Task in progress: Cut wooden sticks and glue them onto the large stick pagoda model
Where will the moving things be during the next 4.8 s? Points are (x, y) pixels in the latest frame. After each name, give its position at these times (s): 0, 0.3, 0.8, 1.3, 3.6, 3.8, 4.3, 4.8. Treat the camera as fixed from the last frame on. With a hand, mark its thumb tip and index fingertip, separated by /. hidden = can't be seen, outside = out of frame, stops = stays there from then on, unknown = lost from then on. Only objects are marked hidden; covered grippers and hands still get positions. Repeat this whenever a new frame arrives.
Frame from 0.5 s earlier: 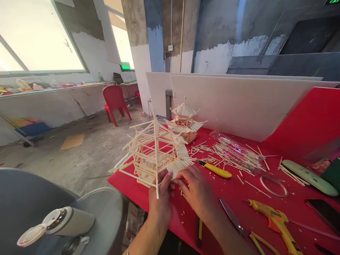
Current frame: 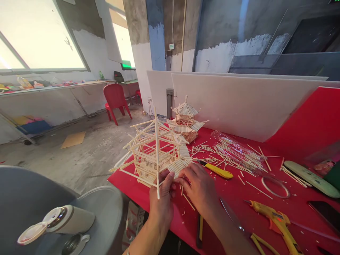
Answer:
yellow hot glue gun: (274, 216) (274, 216) (274, 216) (274, 216) (281, 219) outside (218, 194) (219, 203)
left hand: (175, 173)/(170, 172) (175, 173)/(170, 172) (175, 173)/(169, 171) (175, 173)/(170, 171) (156, 184)/(153, 180) (159, 184)/(158, 181) (159, 182)/(161, 182) (160, 182)/(162, 181)
right hand: (179, 177)/(181, 178) (180, 177)/(182, 179) (179, 177)/(182, 179) (182, 181)/(183, 182) (290, 238)/(290, 238) outside (211, 197)/(206, 197) (214, 206)/(209, 208)

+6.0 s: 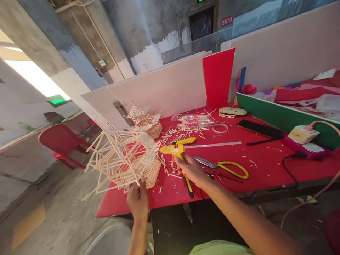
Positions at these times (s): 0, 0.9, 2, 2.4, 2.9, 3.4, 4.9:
yellow hot glue gun: (175, 150) (173, 152) (176, 160) (173, 159) (173, 162) (172, 161) (165, 170)
right hand: (175, 156)/(175, 161) (174, 160)/(175, 164) (176, 169)/(178, 173) (173, 167)/(174, 171) (174, 170)/(175, 175) (173, 169)/(174, 174) (167, 179)/(169, 186)

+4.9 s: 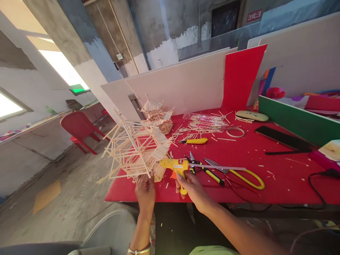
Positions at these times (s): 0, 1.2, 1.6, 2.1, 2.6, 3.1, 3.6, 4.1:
yellow hot glue gun: (176, 165) (182, 163) (179, 161) (178, 161) (182, 155) (194, 156) (186, 156) (182, 158)
left hand: (152, 175)/(154, 173) (152, 173)/(153, 171) (153, 172)/(153, 170) (150, 172)/(147, 170) (149, 171)/(145, 170) (150, 171)/(147, 171) (151, 173)/(148, 172) (152, 174)/(149, 172)
right hand: (178, 174)/(178, 182) (183, 169)/(181, 176) (176, 166)/(178, 171) (176, 164)/(173, 165) (179, 160)/(175, 161) (195, 165)/(191, 172) (186, 165)/(184, 169) (182, 167)/(178, 168)

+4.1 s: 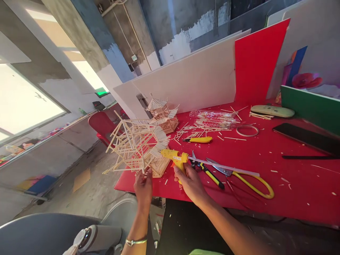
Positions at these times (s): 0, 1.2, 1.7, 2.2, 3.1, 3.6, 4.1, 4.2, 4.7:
yellow hot glue gun: (177, 157) (178, 165) (172, 171) (166, 176) (172, 172) (168, 177) (140, 191) (134, 192) (128, 203)
left hand: (150, 170)/(149, 168) (146, 174)/(149, 171) (144, 176)/(146, 173) (151, 176)/(147, 171) (145, 181)/(148, 179) (140, 181)/(143, 179) (127, 182)/(124, 178) (127, 180)/(126, 175) (135, 192)/(137, 195)
right hand: (175, 166)/(174, 166) (176, 177)/(178, 177) unknown

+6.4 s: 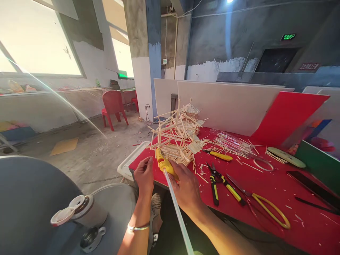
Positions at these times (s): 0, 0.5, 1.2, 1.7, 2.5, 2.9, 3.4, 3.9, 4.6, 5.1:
yellow hot glue gun: (164, 164) (180, 180) (177, 183) (182, 181) (172, 176) (205, 175) (197, 175) (196, 178) (195, 183) (210, 159)
right hand: (168, 171)/(168, 160) (184, 188)/(181, 175) (182, 190)/(177, 192) (183, 193)/(180, 184) (174, 184)/(171, 176) (206, 187)/(201, 184) (199, 183)/(196, 179) unknown

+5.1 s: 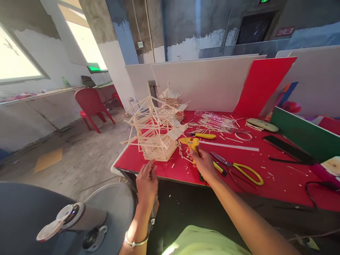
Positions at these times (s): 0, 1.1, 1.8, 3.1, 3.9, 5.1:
large stick pagoda model: (155, 132) (157, 128) (151, 129) (146, 131) (145, 134) hidden
yellow hot glue gun: (191, 143) (199, 142) (189, 139) (186, 138) (198, 134) (187, 125)
left hand: (157, 168)/(159, 167) (161, 148)/(159, 147) (152, 148)/(153, 150) (146, 153)/(147, 157) (145, 154)/(143, 156) unknown
right hand: (190, 149)/(189, 149) (202, 147)/(198, 151) (190, 143)/(187, 145) (188, 141)/(186, 144) (201, 138)/(196, 143) (190, 129)/(188, 134)

